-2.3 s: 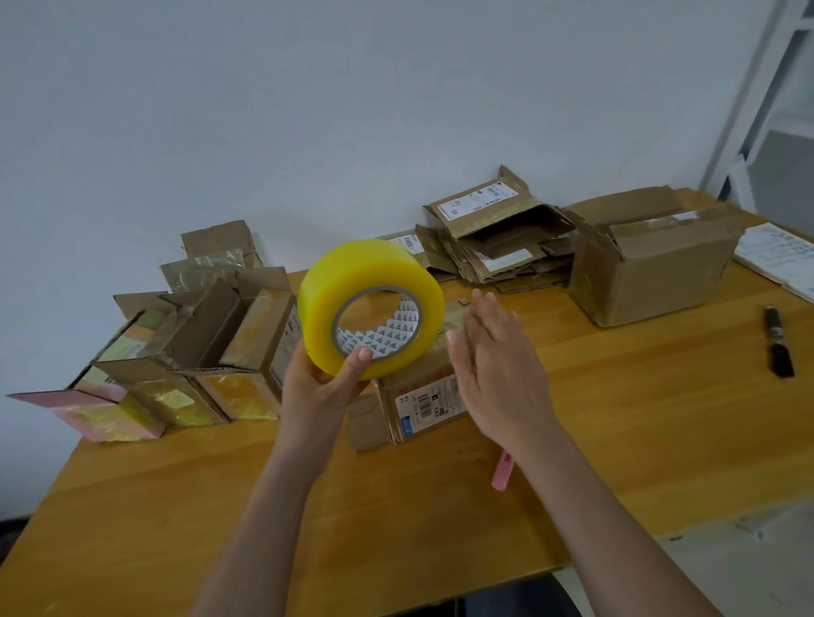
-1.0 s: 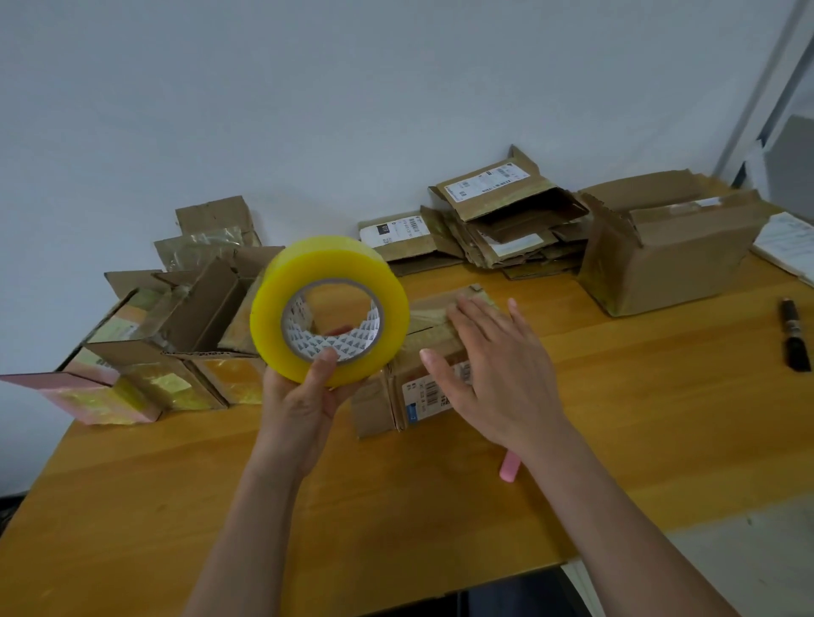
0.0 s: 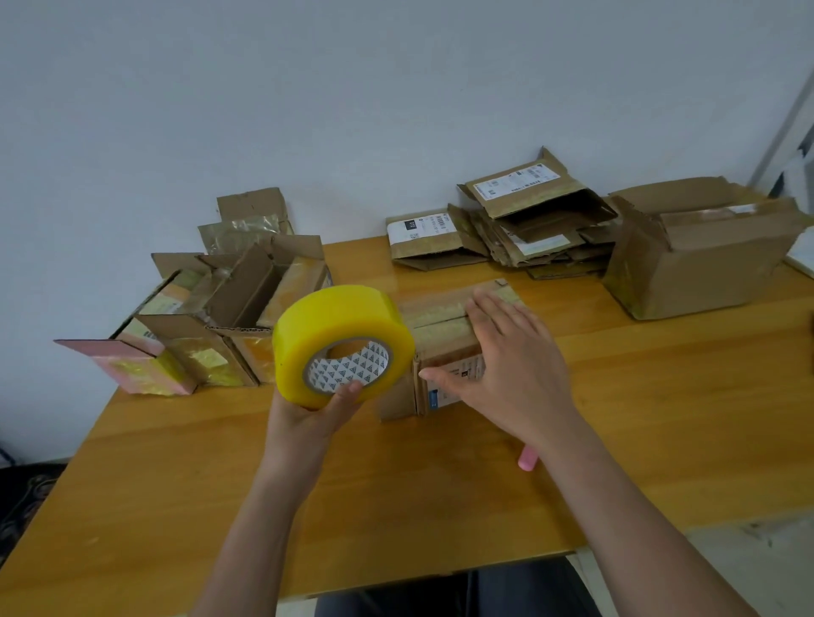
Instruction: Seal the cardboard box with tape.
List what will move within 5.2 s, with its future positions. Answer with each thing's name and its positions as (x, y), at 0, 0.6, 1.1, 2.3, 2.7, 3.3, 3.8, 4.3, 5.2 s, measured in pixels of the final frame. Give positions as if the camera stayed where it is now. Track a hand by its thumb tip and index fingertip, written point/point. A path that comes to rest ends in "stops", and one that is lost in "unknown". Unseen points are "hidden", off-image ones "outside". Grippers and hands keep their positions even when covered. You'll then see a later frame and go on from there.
yellow tape roll: (343, 347) (358, 362) (335, 377) (373, 410) (377, 426) (377, 422) (364, 416) (373, 421) (359, 427)
small cardboard box with label and red print: (452, 351) (456, 343) (456, 342) (482, 334) (487, 328) (496, 324) (488, 321) stops
pink utility knife: (529, 457) (529, 457) (529, 457) (529, 457) (529, 457) (529, 457) (520, 424) (524, 309) (534, 336)
left hand: (357, 388)/(342, 349) (343, 358)/(351, 298) (310, 385)/(344, 320) (420, 347)/(405, 339) (440, 354)/(408, 349) (450, 361)/(437, 341) (422, 344)/(408, 329) (431, 350)/(421, 347) (398, 339)/(403, 353)
right hand: (418, 365)/(467, 293) (394, 373)/(454, 314) (410, 368)/(459, 310) (461, 348)/(483, 279) (470, 346)/(483, 275) (518, 336)/(531, 282) (534, 409)/(529, 403) (478, 312)/(476, 304) (485, 337)/(498, 350)

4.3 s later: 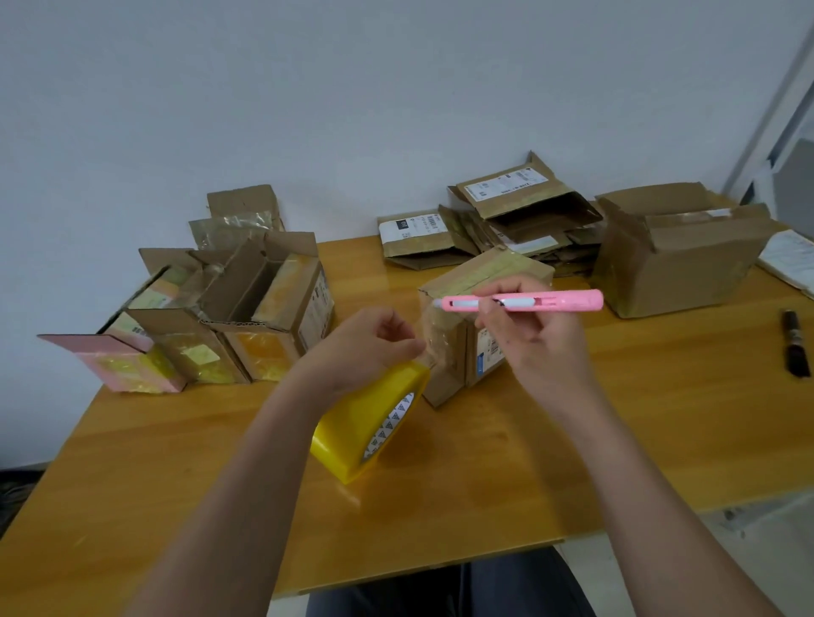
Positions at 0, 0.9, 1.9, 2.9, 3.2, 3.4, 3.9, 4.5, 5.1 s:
yellow tape roll: (366, 417) (353, 423) (359, 427) (302, 400) (200, 434) (221, 434) (234, 437) stops
small cardboard box with label and red print: (483, 321) (483, 321) (483, 321) (483, 321) (483, 321) (483, 321) (483, 321) (463, 317) (462, 314)
pink utility knife: (521, 302) (527, 328) (535, 399) (530, 404) stops
left hand: (428, 344)/(417, 342) (396, 333)/(400, 347) (425, 348)/(428, 351) (271, 416)/(263, 356) (142, 463)/(205, 396) (229, 454)/(279, 396) (338, 370)/(372, 324) (442, 328)/(455, 295) (451, 323)/(454, 300)
right hand: (476, 305)/(474, 297) (480, 331)/(494, 344) (550, 375)/(538, 363) (373, 357)/(369, 370) (300, 400)/(314, 428) (312, 433)/(336, 425) (432, 346)/(449, 327) (484, 341)/(473, 303) (487, 323)/(475, 319)

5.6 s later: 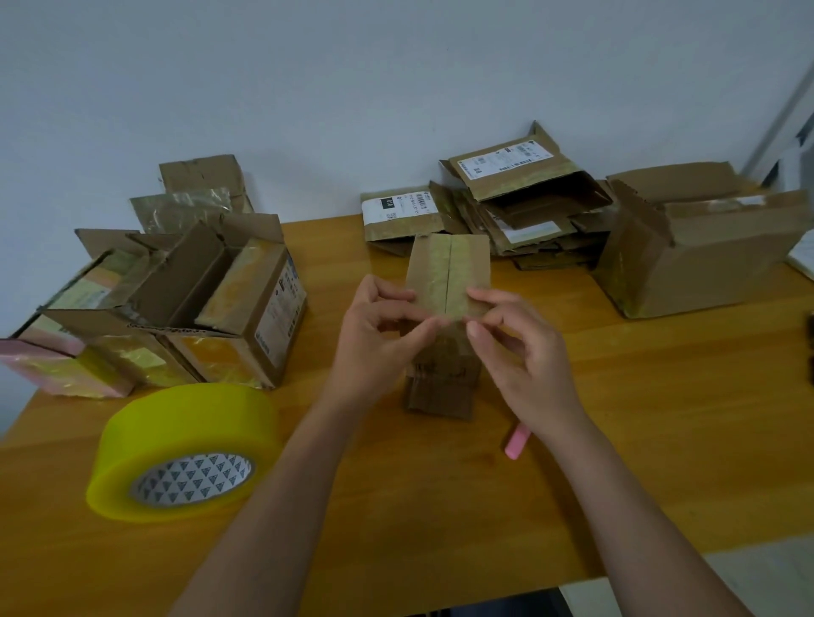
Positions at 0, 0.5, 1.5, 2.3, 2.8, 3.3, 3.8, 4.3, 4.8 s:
small cardboard box with label and red print: (446, 321) (443, 322) (428, 310) (430, 314) (430, 316) (425, 305) (442, 293) (412, 237) (334, 183)
left hand: (453, 323)/(444, 311) (435, 323)/(423, 290) (409, 345)/(364, 312) (398, 306)/(370, 296) (376, 303)/(383, 321) (376, 321)/(340, 305) (403, 325)/(384, 304) (378, 283)/(375, 268) (340, 230)/(326, 204)
right hand: (472, 328)/(468, 330) (455, 345)/(465, 308) (425, 343)/(487, 298) (440, 310)/(486, 298) (482, 295)/(490, 330) (499, 324)/(493, 284) (442, 357)/(478, 281) (436, 290)/(449, 231) (367, 212)/(362, 176)

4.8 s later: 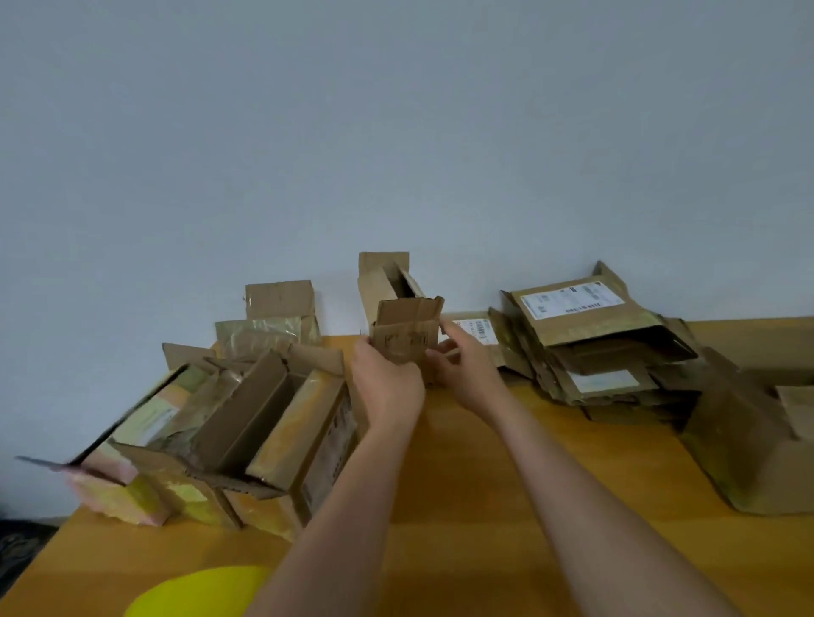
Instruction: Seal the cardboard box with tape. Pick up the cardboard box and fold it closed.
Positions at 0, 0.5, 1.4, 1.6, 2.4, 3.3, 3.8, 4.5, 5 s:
small cardboard box with label and red print: (401, 324) (387, 325) (385, 348) stops
small cardboard box with old tape and white label: (477, 341) (456, 339) (482, 403) (506, 439) (484, 609) (451, 585) (466, 590) (460, 583) (455, 584)
left hand: (401, 368)/(390, 342) (425, 376)/(360, 347) (471, 448)/(406, 383) (515, 495)/(443, 396) (441, 596)/(408, 514) (402, 565)/(366, 482) (403, 588)/(408, 533) (413, 613)/(405, 550) outside/(391, 555)
right hand: (429, 348)/(426, 312) (477, 370)/(448, 320) (521, 397)/(499, 357) (548, 410)/(522, 380) (616, 488)/(579, 475) (513, 547)/(521, 467) (521, 553)/(508, 552) (533, 541)/(523, 549) (508, 542)/(504, 536)

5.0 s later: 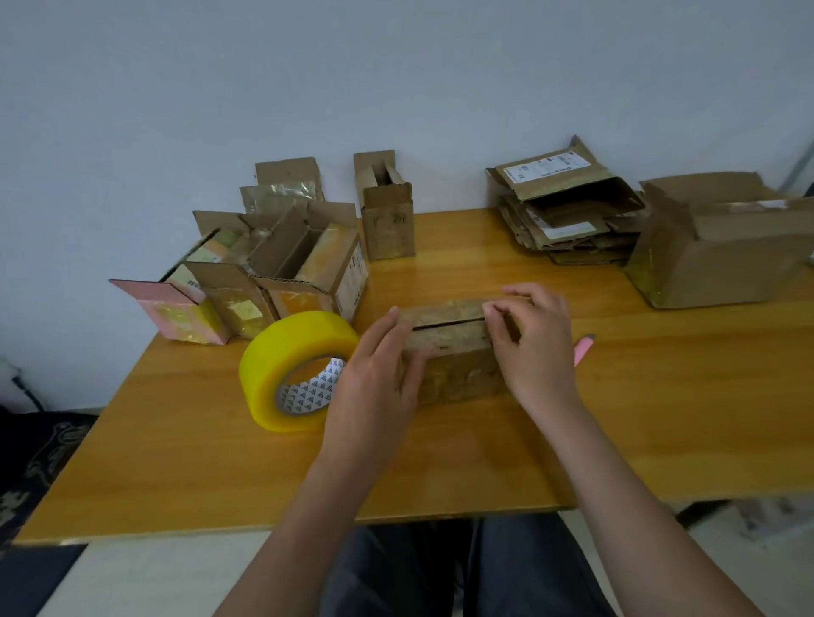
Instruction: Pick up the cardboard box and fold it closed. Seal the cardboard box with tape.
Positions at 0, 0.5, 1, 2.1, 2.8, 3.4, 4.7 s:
yellow tape roll: (300, 371) (305, 369) (294, 365) (295, 192) (425, 191) (400, 262) (418, 271)
small cardboard box with old tape and white label: (452, 351) (469, 345) (466, 348) (451, 359) stops
left hand: (426, 343)/(409, 308) (301, 391)/(231, 356) (267, 383)/(264, 374) (303, 232)/(294, 212) (427, 219)/(415, 204) (383, 274)/(357, 262) (400, 283)/(393, 298)
right hand: (489, 307)/(487, 311) (391, 344)/(399, 310) (395, 350)/(405, 326) (432, 286)/(421, 283) (521, 261)/(516, 261) (523, 294)/(521, 289) (523, 302)/(502, 305)

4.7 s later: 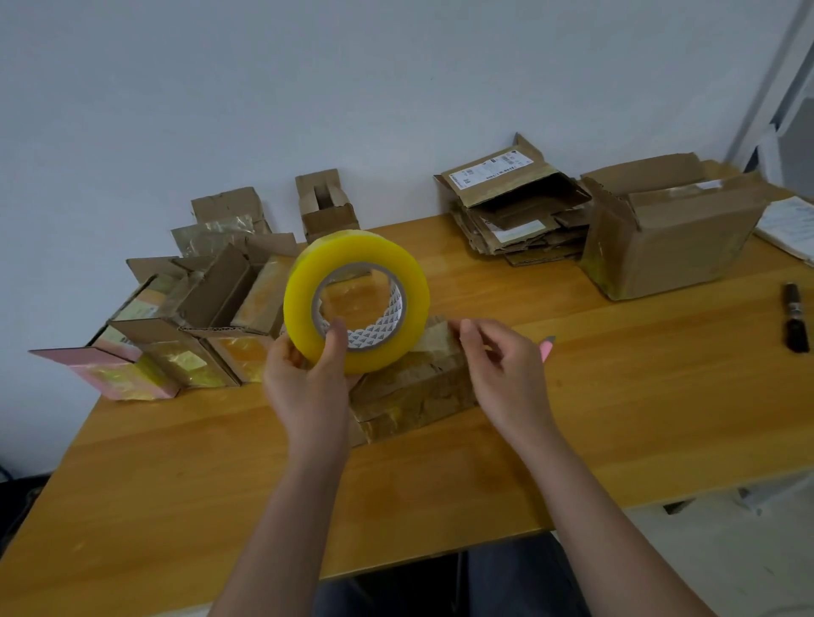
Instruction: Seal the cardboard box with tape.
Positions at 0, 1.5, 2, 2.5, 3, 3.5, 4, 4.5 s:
yellow tape roll: (356, 302) (379, 291) (391, 292) (368, 301) (363, 301) (325, 330) (295, 403) (298, 417)
small cardboard box with old tape and white label: (413, 382) (429, 373) (436, 364) (434, 363) (433, 359) (432, 356) stops
left hand: (336, 318)/(334, 333) (375, 328)/(365, 317) (397, 348)/(377, 316) (364, 359)/(351, 327) (351, 349)/(337, 326) (320, 385)/(304, 352) (297, 454)/(277, 414) (309, 471)/(271, 412)
right hand: (468, 321)/(449, 325) (444, 341)/(444, 307) (408, 381)/(436, 322) (406, 382)/(433, 317) (386, 404)/(419, 318) (376, 384)/(412, 328) (384, 379)/(408, 319) (392, 376)/(410, 310)

